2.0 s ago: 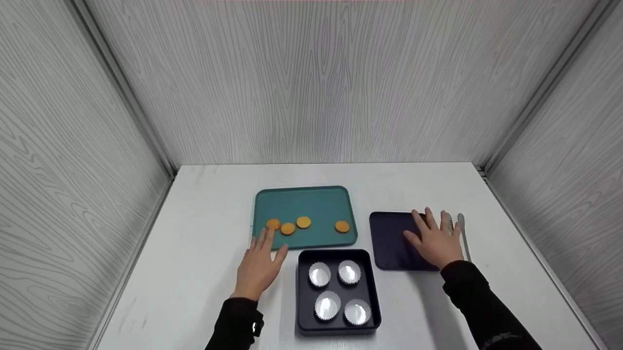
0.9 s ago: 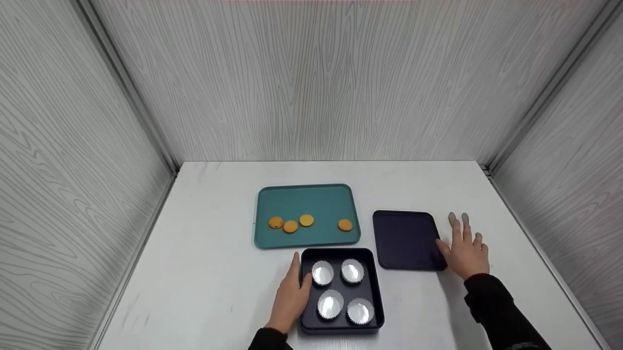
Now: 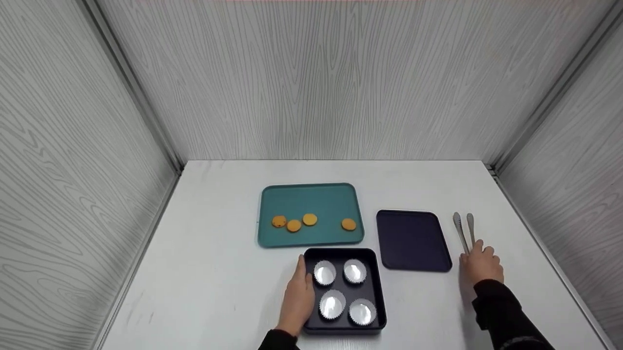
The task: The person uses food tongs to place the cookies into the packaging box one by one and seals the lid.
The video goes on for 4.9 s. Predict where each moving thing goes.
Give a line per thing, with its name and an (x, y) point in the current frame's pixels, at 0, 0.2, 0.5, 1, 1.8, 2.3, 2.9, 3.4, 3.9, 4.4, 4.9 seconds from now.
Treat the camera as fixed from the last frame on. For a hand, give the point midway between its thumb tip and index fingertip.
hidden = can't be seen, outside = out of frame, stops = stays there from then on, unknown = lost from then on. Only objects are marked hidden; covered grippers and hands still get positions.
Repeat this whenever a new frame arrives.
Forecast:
metal food tongs: (467, 239) (467, 238) (466, 238) (469, 236) (457, 209) (410, 204) (373, 226) (369, 233) stops
right hand: (467, 245) (467, 245) (462, 248) (471, 247) (457, 214) (413, 211) (379, 226) (374, 234) stops

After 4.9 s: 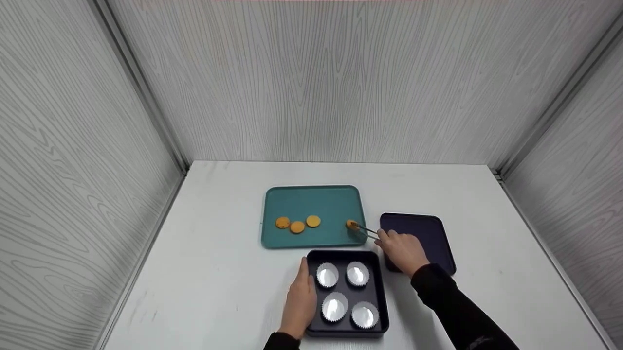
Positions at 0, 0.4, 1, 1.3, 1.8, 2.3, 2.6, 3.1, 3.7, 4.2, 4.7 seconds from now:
metal food tongs: (370, 233) (373, 229) (376, 227) (375, 231) (379, 261) (382, 278) (379, 278) (378, 279) (377, 278) (379, 258) (362, 242)
round golden cookie: (351, 225) (355, 221) (358, 216) (354, 220) (352, 249) (354, 269) (355, 270) (356, 274) stops
right hand: (375, 233) (379, 231) (382, 229) (384, 234) (393, 262) (392, 275) (390, 276) (386, 277) (386, 275) (388, 257) (366, 239)

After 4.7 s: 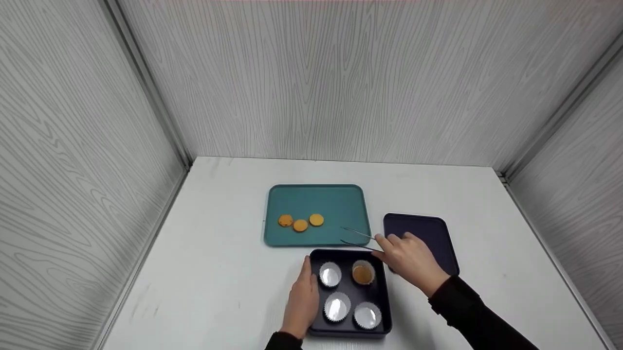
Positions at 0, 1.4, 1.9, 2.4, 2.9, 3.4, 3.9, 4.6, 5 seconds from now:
metal food tongs: (366, 242) (334, 228) (331, 226) (337, 221) (348, 224) (352, 232) (353, 241) (355, 252) (357, 267)
round yellow cookie: (316, 220) (316, 220) (316, 218) (321, 215) (328, 214) (330, 222) (331, 230) (329, 242) (330, 257)
right hand: (371, 240) (338, 227) (337, 220) (347, 218) (355, 223) (363, 233) (366, 242) (369, 254) (371, 268)

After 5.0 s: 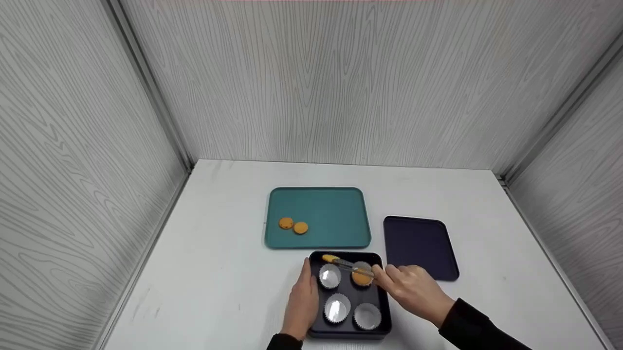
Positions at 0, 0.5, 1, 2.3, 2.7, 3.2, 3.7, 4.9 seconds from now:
metal food tongs: (357, 268) (355, 279) (352, 279) (354, 280) (355, 275) (355, 258) (348, 246) (329, 232)
round yellow cookie: (330, 259) (328, 274) (329, 273) (334, 277) stops
right hand: (370, 270) (368, 279) (365, 277) (364, 279) (362, 272) (364, 259) (356, 248) (337, 232)

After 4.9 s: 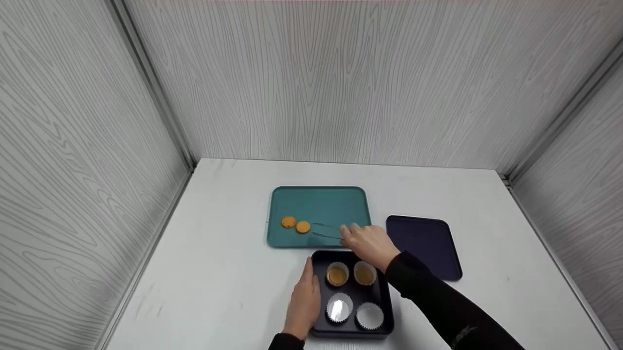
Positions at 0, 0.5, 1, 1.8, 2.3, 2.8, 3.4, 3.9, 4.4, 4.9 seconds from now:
metal food tongs: (332, 231) (326, 234) (320, 234) (317, 229) (326, 227) (340, 229) (356, 240) (366, 249) (374, 261) (383, 278)
round golden cookie: (303, 227) (303, 227) (303, 227) (303, 223) (310, 219) (318, 221) (333, 228) (342, 236) (350, 248) (355, 264)
right hand: (340, 231) (332, 231) (326, 227) (328, 226) (337, 224) (349, 230) (368, 241) (378, 251) (389, 263) (398, 281)

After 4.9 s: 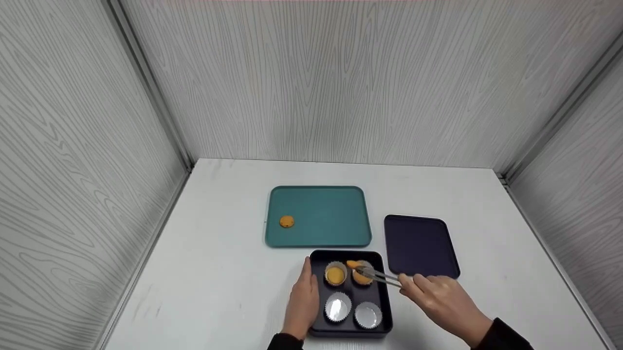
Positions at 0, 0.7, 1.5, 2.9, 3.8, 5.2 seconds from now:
metal food tongs: (382, 277) (388, 294) (394, 310) (390, 306) (387, 287) (359, 234)
round golden cookie: (353, 263) (360, 286) (367, 309) (366, 304) stops
right hand: (396, 280) (406, 294) (413, 307) (402, 303) (399, 287) (368, 234)

